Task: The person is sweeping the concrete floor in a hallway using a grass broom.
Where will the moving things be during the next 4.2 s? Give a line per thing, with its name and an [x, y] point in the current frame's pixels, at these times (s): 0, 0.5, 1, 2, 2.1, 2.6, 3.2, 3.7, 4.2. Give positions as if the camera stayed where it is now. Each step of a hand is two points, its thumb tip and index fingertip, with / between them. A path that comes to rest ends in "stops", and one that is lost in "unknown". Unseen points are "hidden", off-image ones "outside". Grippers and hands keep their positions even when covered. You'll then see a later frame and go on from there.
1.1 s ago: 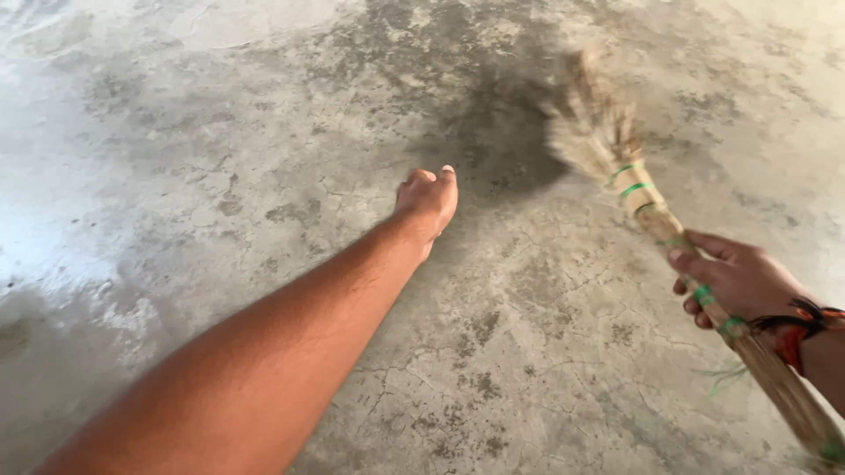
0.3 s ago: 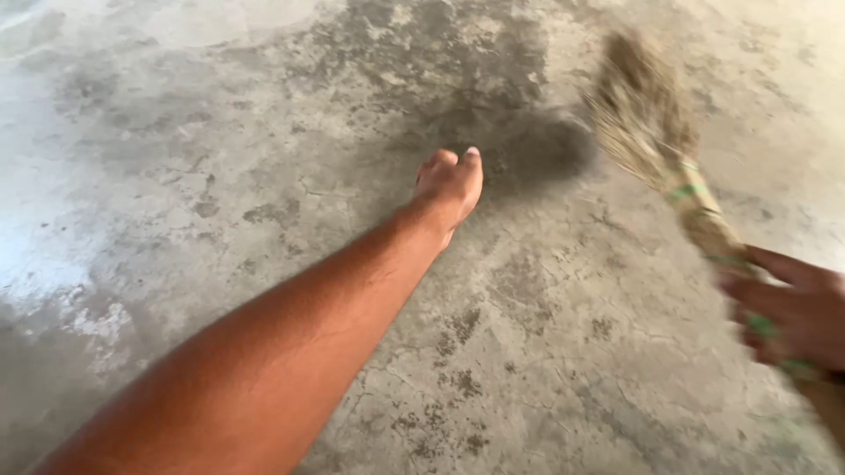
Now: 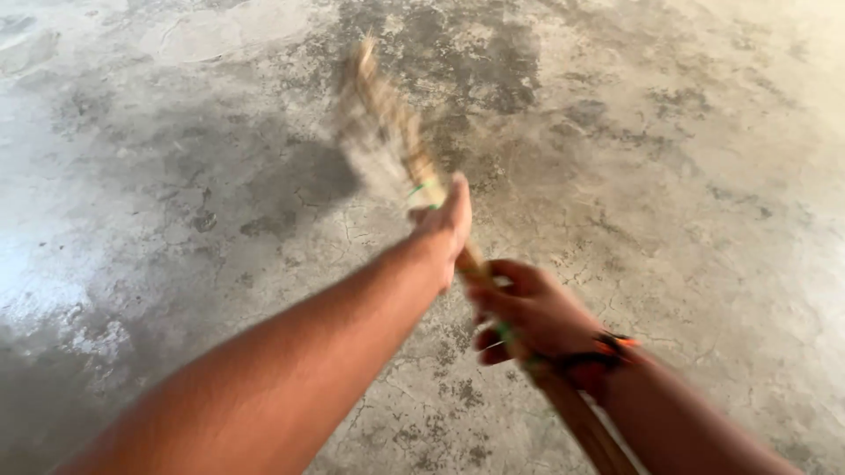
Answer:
grass broom with green ties: [471, 268] [592, 248] [466, 233] [579, 238] [547, 249] [579, 223] [632, 190] [515, 146] [552, 128]
left hand: [455, 189]/[422, 208] [488, 204]/[471, 220] [460, 187]/[466, 207] [440, 180]/[421, 193] [445, 178]/[421, 191] [437, 177]/[402, 187] [484, 144]/[451, 151] [464, 105]/[435, 120] [462, 87]/[436, 102]
right hand: [481, 285]/[484, 279] [566, 245]/[574, 223] [455, 206]/[445, 211] [555, 212]/[559, 205] [527, 240]/[545, 211] [553, 207]/[568, 190] [594, 176]/[603, 170] [501, 131]/[511, 117] [530, 113]/[548, 101]

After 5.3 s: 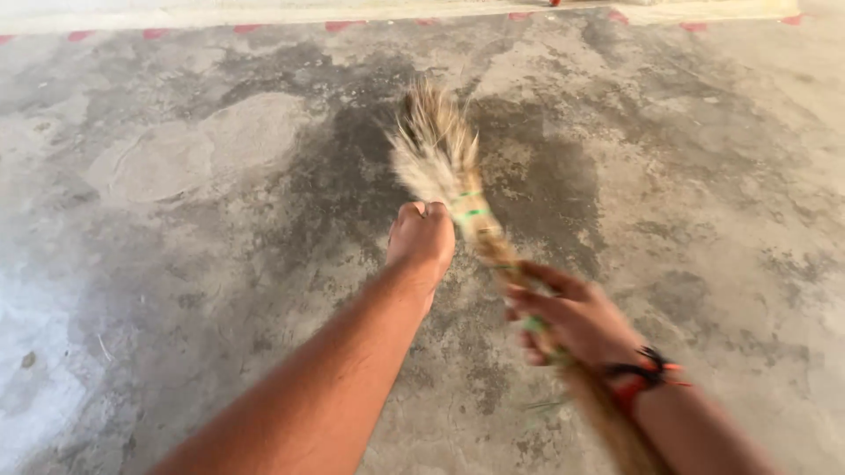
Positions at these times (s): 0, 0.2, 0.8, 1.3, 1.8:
grass broom with green ties: [520, 293] [612, 285] [618, 296] [590, 289] [660, 308]
left hand: [432, 204]/[416, 210] [444, 209]/[442, 221] [454, 217]/[430, 219] [474, 189]/[460, 202] [432, 204]/[420, 214]
right hand: [518, 288]/[516, 265] [584, 277]/[595, 255] [603, 289]/[596, 271] [576, 270]/[580, 244] [632, 281]/[642, 263]

